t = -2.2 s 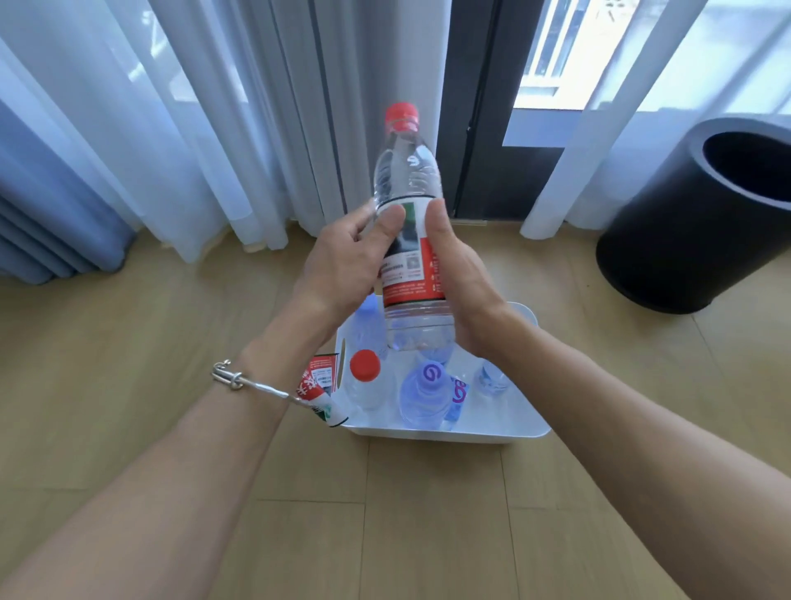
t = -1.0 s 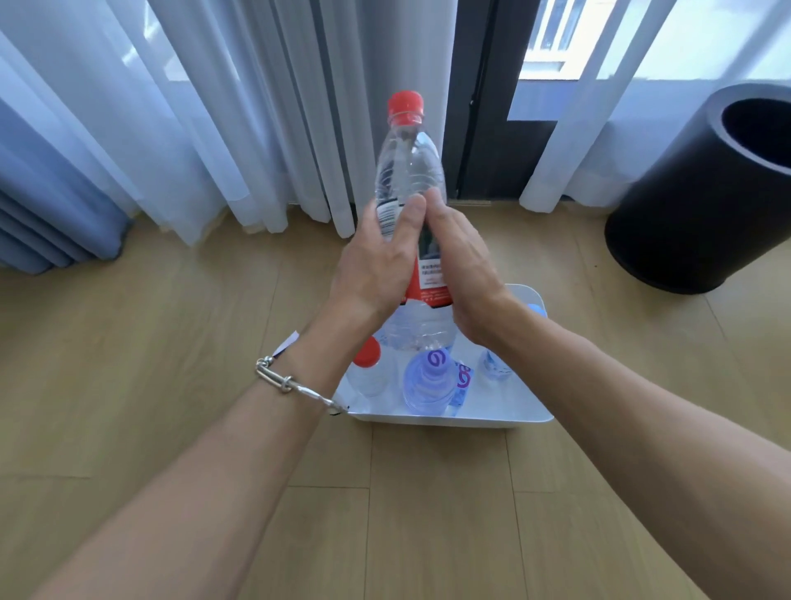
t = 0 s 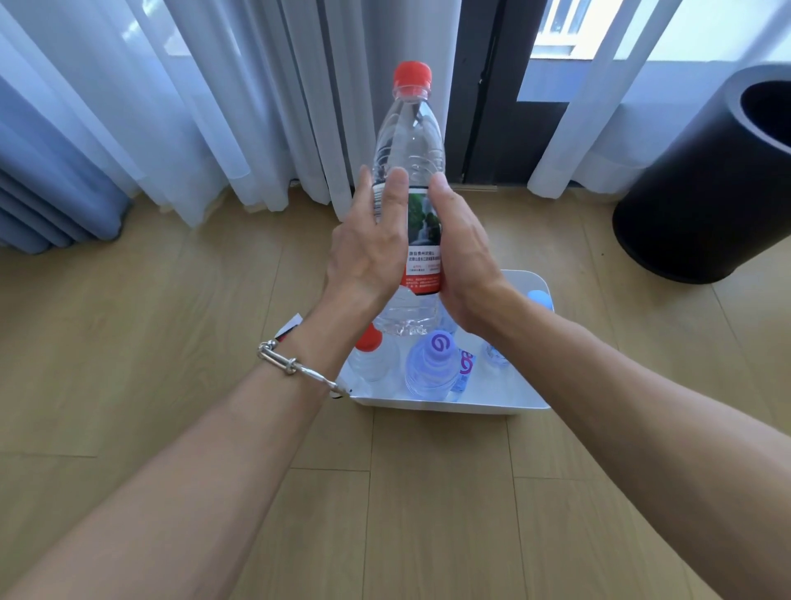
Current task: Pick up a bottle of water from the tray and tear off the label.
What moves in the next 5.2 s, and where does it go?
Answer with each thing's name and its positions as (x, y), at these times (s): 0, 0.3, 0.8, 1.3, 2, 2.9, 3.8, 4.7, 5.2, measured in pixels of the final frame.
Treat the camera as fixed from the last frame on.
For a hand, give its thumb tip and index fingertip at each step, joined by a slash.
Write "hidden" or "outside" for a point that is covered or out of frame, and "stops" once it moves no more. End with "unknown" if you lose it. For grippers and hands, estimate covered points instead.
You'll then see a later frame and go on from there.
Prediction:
clear water bottle with red cap: (410, 208) (414, 208) (413, 205) (415, 202) (446, 201) (451, 199) (411, 202) (322, 127) (339, 142)
red and white bottle label: (420, 242) (419, 246) (410, 247) (414, 249) (435, 233) (439, 222) (415, 242) (421, 234) (479, 261)
left hand: (394, 166)/(374, 156) (375, 169)/(374, 173) (357, 164)/(384, 198) (375, 166)/(380, 196) (399, 154)/(404, 209) (371, 201)/(378, 210) (408, 145)/(424, 176) (362, 59)/(267, 67) unknown
right hand: (426, 175)/(398, 193) (428, 180)/(403, 202) (415, 164)/(400, 191) (417, 173)/(405, 197) (473, 159)/(429, 193) (483, 163)/(431, 190) (436, 165)/(394, 191) (460, 215)/(482, 220) (504, 251)/(520, 268)

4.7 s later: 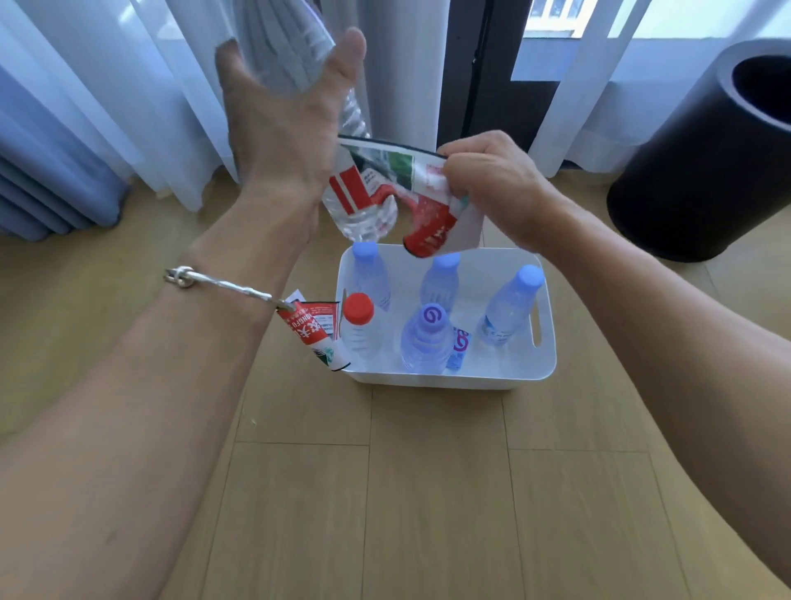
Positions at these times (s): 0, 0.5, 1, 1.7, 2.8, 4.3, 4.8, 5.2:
clear water bottle with red cap: (315, 99) (331, 113) (349, 128) (353, 147) (469, 185) (494, 336) stops
red and white bottle label: (410, 195) (468, 230) (487, 305) (476, 397) (474, 451) stops
clear water bottle with blue cap: (509, 306) (509, 306) (509, 306) (509, 306) (509, 306) (526, 291) (514, 184) (459, 168)
transparent blue bottle label: (497, 327) (497, 327) (497, 327) (497, 327) (497, 327) hidden (490, 223) (428, 227)
right hand: (450, 185)/(471, 188) (495, 224)/(511, 239) (471, 295)/(473, 299) (458, 382)/(476, 368) (448, 266)/(422, 222) (503, 280)/(528, 272) (520, 154)/(500, 142) (476, 88)/(484, 99)

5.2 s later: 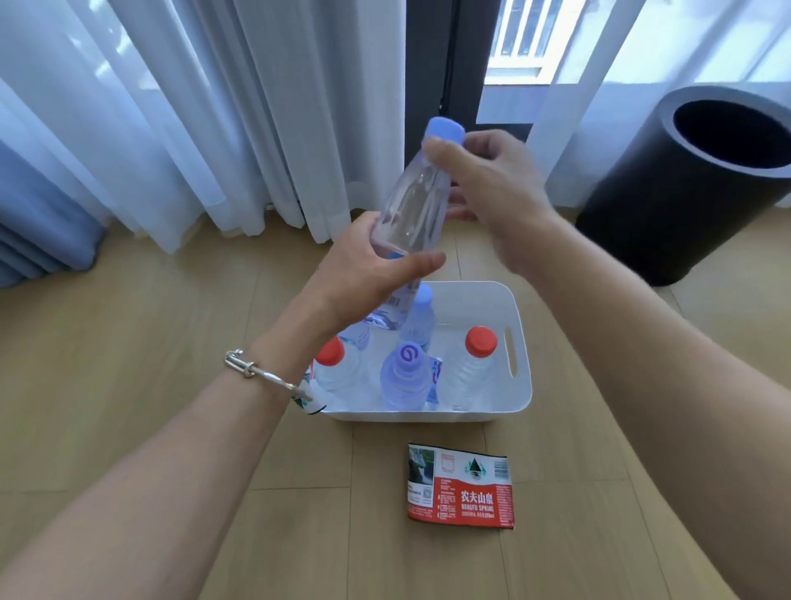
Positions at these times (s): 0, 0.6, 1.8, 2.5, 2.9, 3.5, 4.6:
clear water bottle with blue cap: (410, 225) (309, 209) (299, 198) (281, 183) (307, 189) (304, 242) (389, 264)
transparent blue bottle label: (393, 272) (349, 254) (344, 238) (338, 216) (374, 205) (365, 221) (461, 262)
left hand: (446, 259)/(409, 226) (361, 194)/(330, 216) (311, 172)/(314, 201) (302, 167)/(299, 190) (317, 161)/(333, 188) (326, 203)/(299, 209) (406, 237)/(394, 216)
right hand: (430, 144)/(440, 152) (337, 245)/(335, 240) (381, 201)/(375, 222) (351, 221)/(338, 208) (394, 198)/(376, 218) (395, 196)/(378, 220) (469, 250)/(473, 270)

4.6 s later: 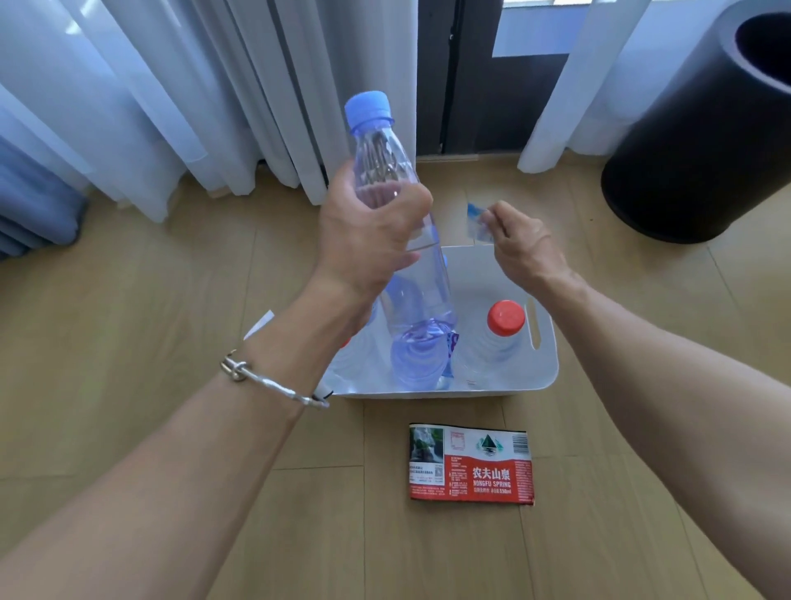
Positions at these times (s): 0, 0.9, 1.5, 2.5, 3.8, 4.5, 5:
clear water bottle with blue cap: (402, 229) (425, 227) (416, 238) (403, 240) (411, 249) (405, 251) (452, 220)
transparent blue bottle label: (480, 223) (485, 247) (505, 236) (512, 240) (506, 250) (515, 256) (527, 248)
left hand: (421, 194)/(405, 170) (437, 201)/(412, 171) (434, 204)/(417, 172) (429, 208)/(404, 178) (438, 218)/(413, 188) (431, 219)/(410, 191) (480, 200)/(445, 158)
right hand: (489, 209)/(492, 232) (492, 302)/(485, 231) (518, 282)/(502, 239) (511, 261)/(515, 248) (519, 239)/(516, 233) (543, 261)/(520, 246) (534, 203)/(519, 199)

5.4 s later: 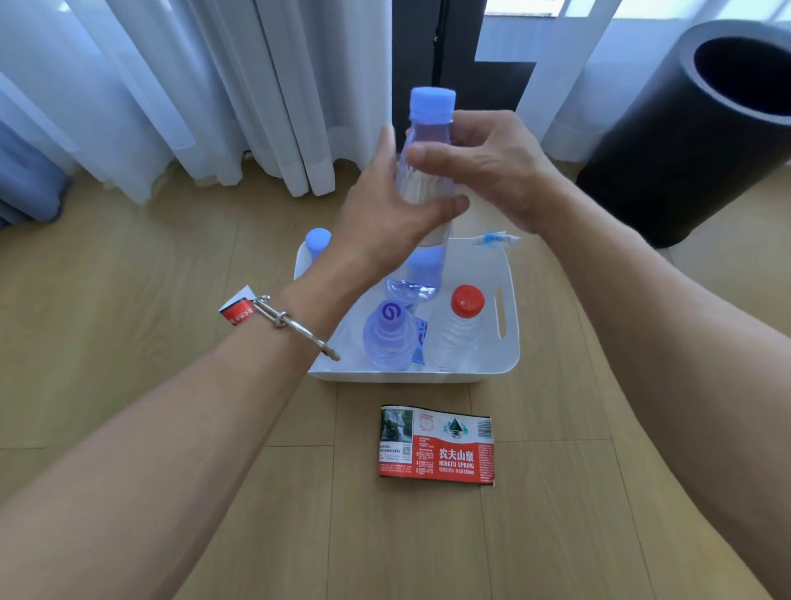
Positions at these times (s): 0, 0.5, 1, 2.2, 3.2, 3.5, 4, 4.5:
clear water bottle with blue cap: (423, 195) (453, 261) (439, 280) stops
clear water bottle with blue cap: (421, 272) (421, 272) (421, 272) (385, 228) (273, 130) (256, 140) (237, 147) (231, 153)
transparent blue bottle label: hidden (398, 291) (398, 291) (388, 259) (334, 195) (322, 204) (312, 207) (311, 189)
left hand: (476, 192)/(393, 121) (391, 234)/(376, 198) (375, 245)/(368, 213) (376, 238)/(365, 191) (311, 108)/(315, 141) (298, 117)/(307, 148) (278, 117)/(267, 154) (230, 124)/(280, 153)
right hand: (402, 149)/(407, 155) (445, 241)/(466, 241) (403, 262)/(411, 225) (402, 199)/(395, 202) (295, 165)/(314, 176) (312, 170)/(300, 179) (323, 170)/(322, 195) (327, 152)/(306, 198)

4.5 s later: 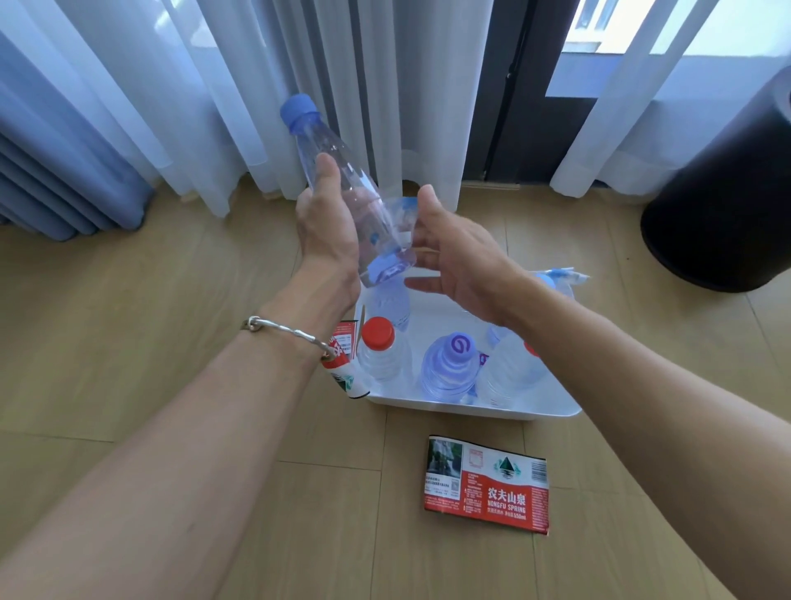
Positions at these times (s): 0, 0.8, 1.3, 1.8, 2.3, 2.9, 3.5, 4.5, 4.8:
clear water bottle with blue cap: (349, 192) (356, 215) (360, 193) (335, 192) (377, 197) (401, 206) (463, 238) (463, 309) (460, 309)
transparent blue bottle label: (395, 220) (404, 206) (428, 209) (475, 220) (454, 275) (461, 262) (491, 259) (491, 259) hidden
clear water bottle with blue cap: (388, 301) (388, 301) (388, 301) (388, 301) (388, 301) (388, 301) (388, 301) (399, 312) (409, 280)
left hand: (327, 157)/(366, 184) (399, 169)/(368, 201) (377, 180)/(372, 189) (342, 161)/(351, 186) (387, 177)/(394, 188) (418, 190)/(413, 198) (483, 255)/(477, 215) (387, 294)/(402, 282) (413, 227)/(423, 222)
right hand: (417, 187)/(389, 228) (409, 203)/(408, 238) (456, 183)/(434, 194) (490, 200)/(479, 221) (459, 274)/(459, 273) (472, 265)/(473, 269) (451, 185)/(476, 186) (452, 294)/(466, 282) (438, 265)/(445, 241)

